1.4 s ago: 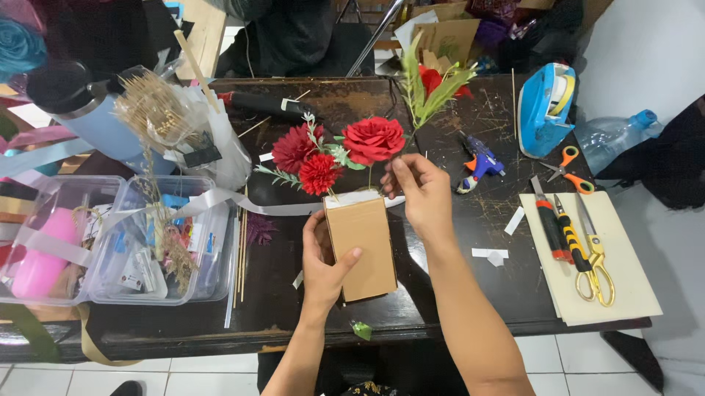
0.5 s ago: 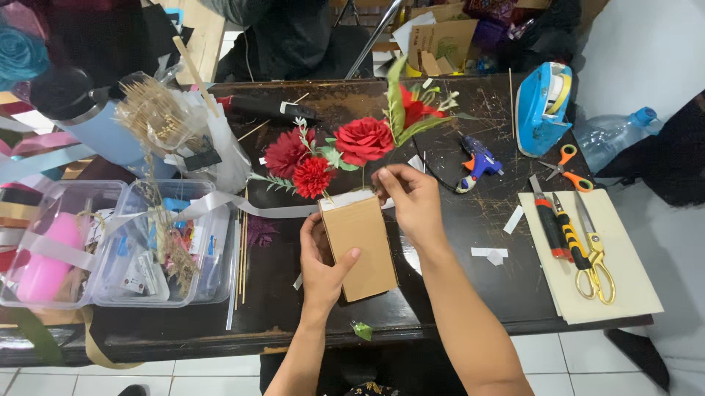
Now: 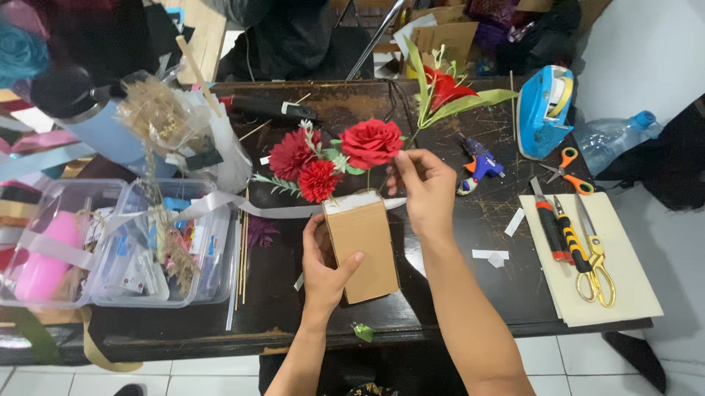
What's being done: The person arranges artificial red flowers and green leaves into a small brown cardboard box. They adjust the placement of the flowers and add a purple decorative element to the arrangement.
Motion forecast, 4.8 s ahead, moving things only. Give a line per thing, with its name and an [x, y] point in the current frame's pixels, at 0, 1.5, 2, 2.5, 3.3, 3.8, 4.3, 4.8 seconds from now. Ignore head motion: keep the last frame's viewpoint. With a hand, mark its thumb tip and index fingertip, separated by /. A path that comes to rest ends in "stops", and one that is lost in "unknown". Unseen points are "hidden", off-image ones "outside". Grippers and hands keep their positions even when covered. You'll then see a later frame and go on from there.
red lily with long green leaves: [442, 92] [425, 121] [404, 140] [396, 145] [398, 149] [391, 146] [387, 152] [393, 161]
red rose with leaves: [371, 143] [371, 144] [361, 142] [358, 143] [353, 141] stops
right hand: [398, 153]/[391, 161] [395, 168]/[394, 176] [379, 183]/[379, 189] [375, 184]/[380, 186] [373, 185]/[381, 186] [376, 185]/[379, 186] [371, 192]/[373, 185] [380, 190]/[382, 186]

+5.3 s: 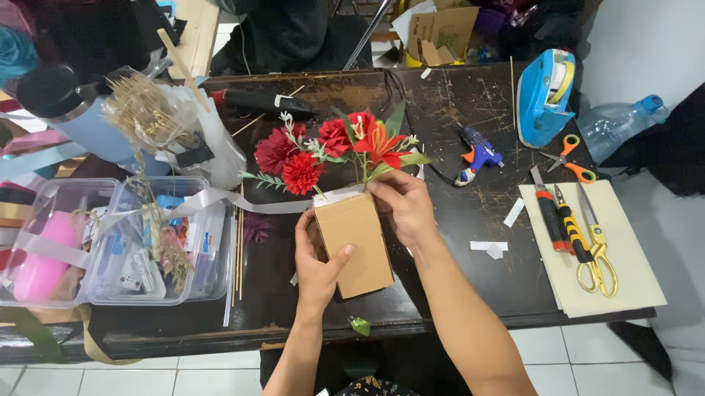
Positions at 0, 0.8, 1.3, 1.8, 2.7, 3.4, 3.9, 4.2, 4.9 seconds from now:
small brown cardboard box: [354, 243] [351, 235] [363, 197] [380, 231] [389, 239] [390, 242] [391, 251] stops
red lily with long green leaves: [381, 146] [360, 130] [291, 130] [310, 154] [317, 168] [317, 166] [321, 171] stops
red rose with leaves: [340, 134] [328, 127] [324, 95] [341, 123] [312, 55] [325, 104] [335, 134] [343, 141] [350, 141]
small red pompom flower: [301, 173] [288, 163] hidden hidden hidden [397, 138] [389, 149] stops
dark red gerbera flower: [277, 151] [272, 147] [356, 78] [399, 101] hidden [407, 116] stops
left hand: [354, 246]/[314, 209] [347, 235]/[311, 208] [365, 186]/[363, 171] [373, 209]/[371, 191] [384, 232]/[369, 207] [384, 236]/[369, 210] [378, 237]/[366, 214] [384, 236]/[370, 209] [384, 236]/[372, 200]
right hand: [368, 186]/[371, 181] [369, 199]/[357, 197] [353, 205]/[381, 163] [368, 171]/[369, 164] [346, 107]/[339, 110] [354, 152]/[352, 162] [365, 177]/[365, 182] [370, 185]/[372, 187] [367, 184]/[373, 189]

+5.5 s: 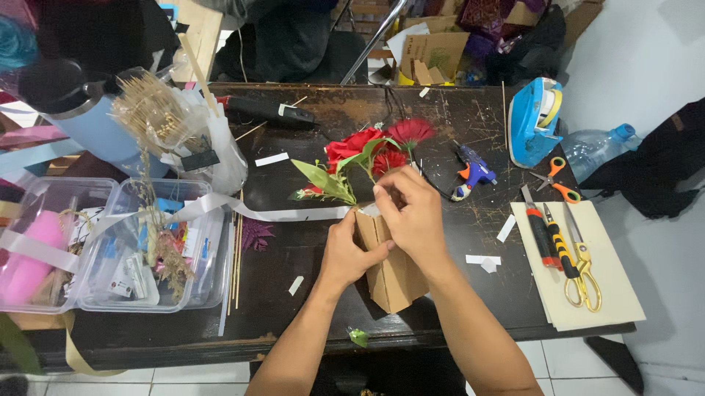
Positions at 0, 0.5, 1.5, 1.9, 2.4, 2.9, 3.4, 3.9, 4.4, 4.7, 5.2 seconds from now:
small brown cardboard box: [391, 262] [381, 232] [381, 234] [380, 235] [384, 239] [386, 239] [385, 241] [373, 229] [370, 229] [368, 234] [367, 235]
red lily with long green leaves: [322, 183] [305, 172] [416, 148] [412, 146] [400, 140] [408, 152] [404, 145] [389, 136] [387, 137] [381, 143] [383, 143]
red rose with leaves: [355, 151] [331, 131] [385, 128] [384, 128] [386, 130] [395, 135] [399, 133] [373, 120] [370, 124] [363, 128] [359, 128]
small red pompom flower: [389, 163] [353, 154] [349, 154] [347, 153] [354, 157] [361, 156] [364, 156] [336, 150] [340, 148] [335, 155] [331, 157]
dark red gerbera flower: [409, 133] [366, 120] [332, 142] [332, 143] [340, 145] [349, 145] [352, 145] [319, 139] [325, 138] [318, 142] [313, 144]
left hand: [391, 247]/[371, 218] [340, 200]/[364, 203] [378, 212]/[363, 206] [379, 213]/[363, 207] [383, 217]/[368, 212] [385, 217]/[374, 214] [383, 218]/[371, 215] [367, 209]/[350, 201] [347, 175]/[347, 168] [348, 180]/[345, 176] [341, 180]/[341, 178]
right hand: [377, 188]/[376, 191] [367, 236]/[384, 171] [396, 177]/[393, 173] [392, 177]/[393, 173] [394, 178]/[394, 174] [391, 181]/[396, 182] [396, 187]/[401, 185] [383, 186]/[377, 176] [376, 189]/[374, 179] [373, 193]/[371, 183] [371, 194]/[367, 182]

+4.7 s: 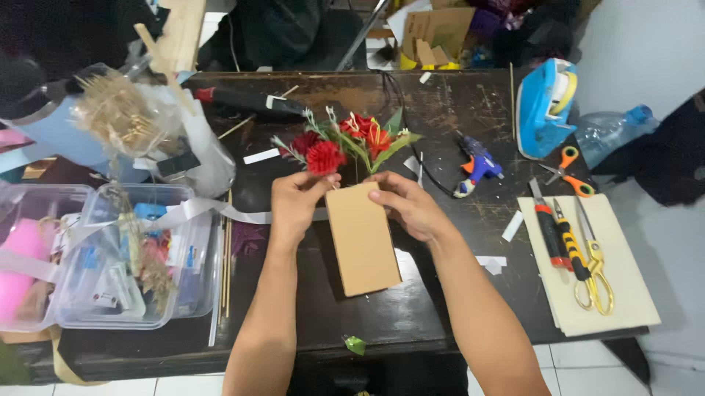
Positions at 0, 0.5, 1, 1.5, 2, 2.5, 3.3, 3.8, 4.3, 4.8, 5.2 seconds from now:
small brown cardboard box: [363, 239] [362, 240] [363, 224] [354, 195] [365, 181] [361, 178] [359, 199] stops
red lily with long green leaves: [376, 140] [377, 141] [390, 129] [390, 100] [429, 117] [414, 130] [422, 176] stops
red rose with leaves: [354, 126] [349, 127] [365, 115] [366, 86] [401, 70] [388, 77] [394, 114] [394, 114] [394, 114] [394, 114] [404, 106]
small red pompom flower: [324, 157] [318, 162] [328, 143] [326, 111] [340, 116] [331, 138] [337, 182] stops
dark red gerbera flower: [304, 144] [297, 147] [309, 131] [310, 95] [318, 71] [303, 89] [308, 118] [308, 118] [308, 118] [308, 118] [315, 108]
left hand: [341, 180]/[339, 176] [334, 181]/[334, 178] [321, 177]/[322, 176] [350, 171]/[324, 156] [361, 190]/[334, 160] [354, 190]/[331, 158] [317, 279]/[319, 266] [182, 265]/[227, 210] [305, 134]/[238, 91] [267, 150]/[219, 120] [313, 138]/[263, 95]
right hand: [369, 193]/[367, 182] [367, 194]/[362, 181] [375, 179]/[374, 163] [371, 173]/[377, 162] [376, 185]/[388, 154] [371, 187]/[384, 157] [409, 226]/[405, 219] [534, 207]/[500, 188] [433, 98]/[453, 48] [418, 83]/[437, 45] [378, 108]/[383, 79]

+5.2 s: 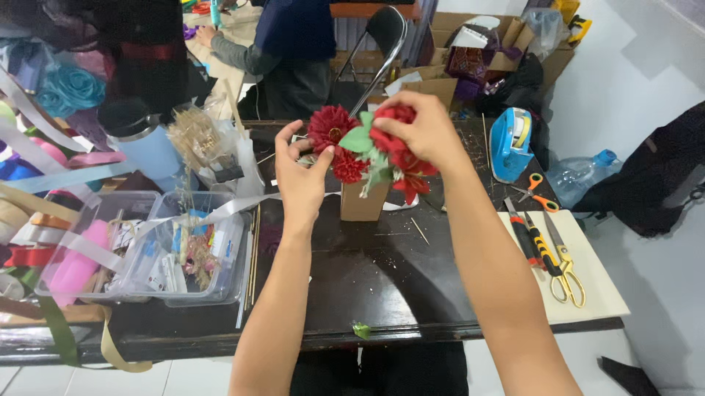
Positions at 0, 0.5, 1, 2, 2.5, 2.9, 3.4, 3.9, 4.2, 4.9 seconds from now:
red lily with long green leaves: [411, 177] [411, 177] [411, 177] [411, 177] [395, 175] [401, 181] [399, 181] [396, 181] [400, 184] [400, 192]
red rose with leaves: [392, 128] [387, 129] [385, 128] [412, 140] stops
left hand: [330, 151]/[297, 123] [323, 138]/[293, 122] [339, 139]/[323, 126] [321, 172]/[302, 162] [337, 170]/[321, 160] [336, 192]/[339, 202] [373, 207]/[377, 205] [387, 200]/[385, 191] [379, 200]/[378, 195] [360, 199]/[352, 198]
right hand: [374, 127]/[377, 110] [366, 129]/[362, 105] [362, 121]/[370, 117] [435, 156]/[443, 147] [401, 176]/[431, 168] [415, 171]/[425, 150] [402, 176]/[410, 165] [392, 180]/[402, 169] [395, 177]/[406, 169] [417, 175]/[428, 162]

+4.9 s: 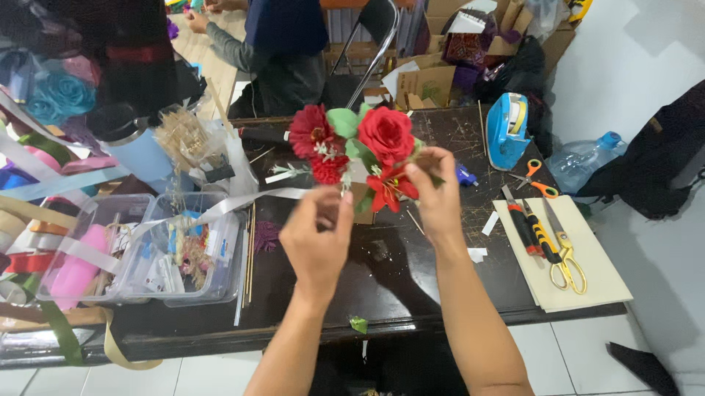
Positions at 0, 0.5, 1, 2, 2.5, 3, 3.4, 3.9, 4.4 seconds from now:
small brown cardboard box: [357, 204] [357, 204] [357, 204] [357, 204] [357, 204] [357, 204] [362, 199] [355, 251] [362, 257]
red lily with long green leaves: [390, 185] [388, 183] [394, 186] [392, 187] [392, 187] [392, 187] [407, 169] [372, 175] [372, 189]
red rose with leaves: [386, 134] [386, 134] [386, 134] [386, 134] [386, 134] [386, 134] [391, 121] [346, 150] [361, 150]
small red pompom flower: [328, 166] [328, 166] [328, 166] [328, 166] [328, 166] [328, 166] [337, 162] [307, 190] [321, 196]
dark red gerbera flower: [314, 132] [314, 132] [314, 132] [314, 132] [314, 132] [314, 132] [318, 127] [287, 171] [301, 171]
left hand: [347, 193]/[340, 193] [369, 202]/[360, 190] [349, 213]/[353, 200] [290, 206]/[288, 208] [299, 201]/[293, 190] [295, 182]/[300, 160] [354, 223]/[342, 188] [365, 235]/[341, 225] [376, 251]/[354, 237]
right hand: [408, 167]/[419, 153] [410, 185]/[413, 160] [419, 202]/[425, 179] [454, 184]/[462, 171] [381, 193]/[399, 162] [402, 222]/[412, 187] [371, 222]/[376, 195] [396, 224]/[396, 208] [372, 212]/[376, 210]

